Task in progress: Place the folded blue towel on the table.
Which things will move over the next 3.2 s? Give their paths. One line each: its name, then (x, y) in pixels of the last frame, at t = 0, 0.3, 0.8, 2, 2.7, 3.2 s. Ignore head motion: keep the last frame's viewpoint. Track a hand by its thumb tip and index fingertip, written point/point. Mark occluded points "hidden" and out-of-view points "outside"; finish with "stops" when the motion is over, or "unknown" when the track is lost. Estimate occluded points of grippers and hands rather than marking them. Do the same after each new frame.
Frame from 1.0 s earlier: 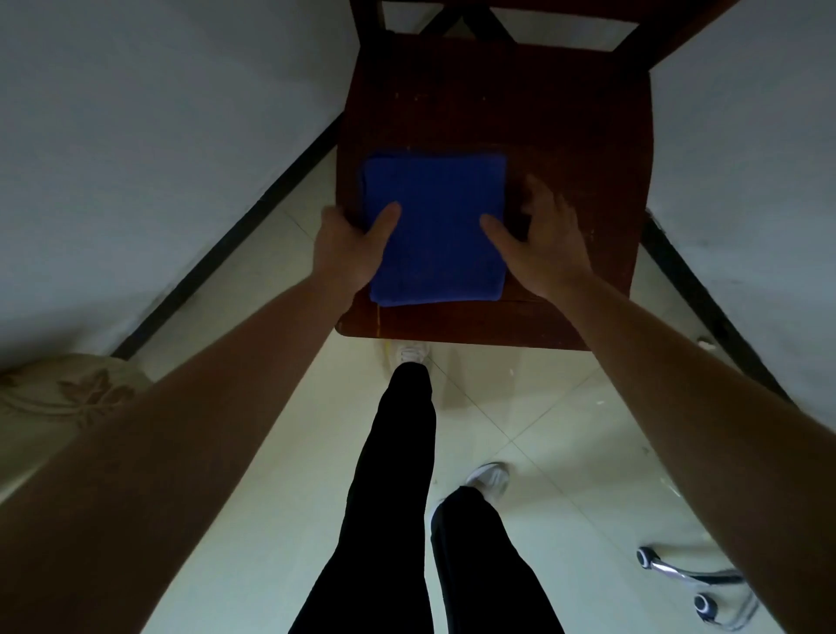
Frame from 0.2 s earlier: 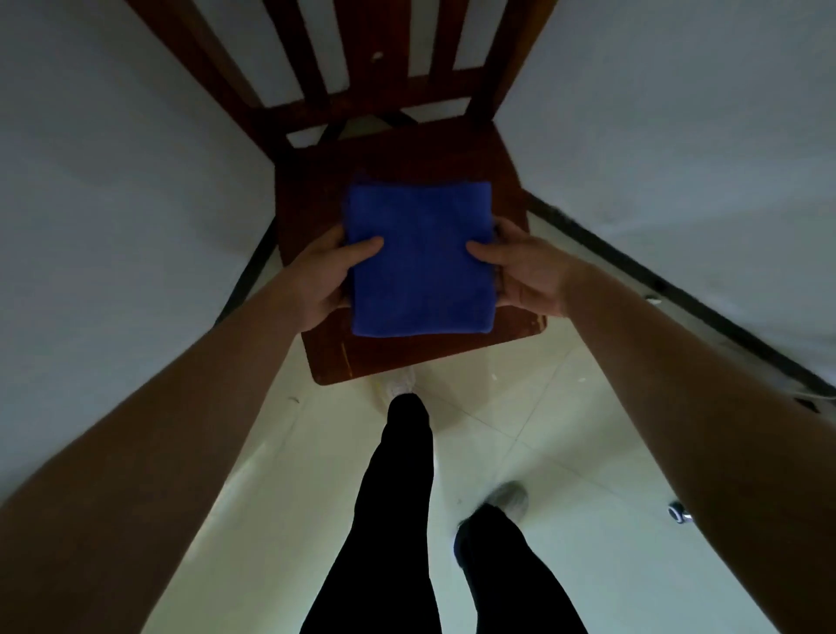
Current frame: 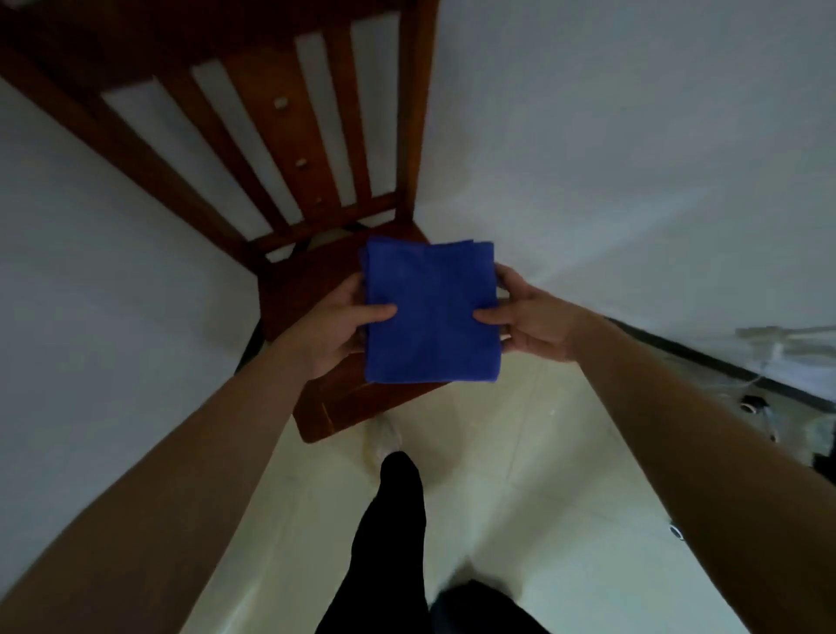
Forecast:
folded blue towel: (431, 311) outside hidden hidden hidden outside
left hand: (398, 305)/(393, 268) outside unknown
right hand: (472, 320)/(473, 264) outside unknown

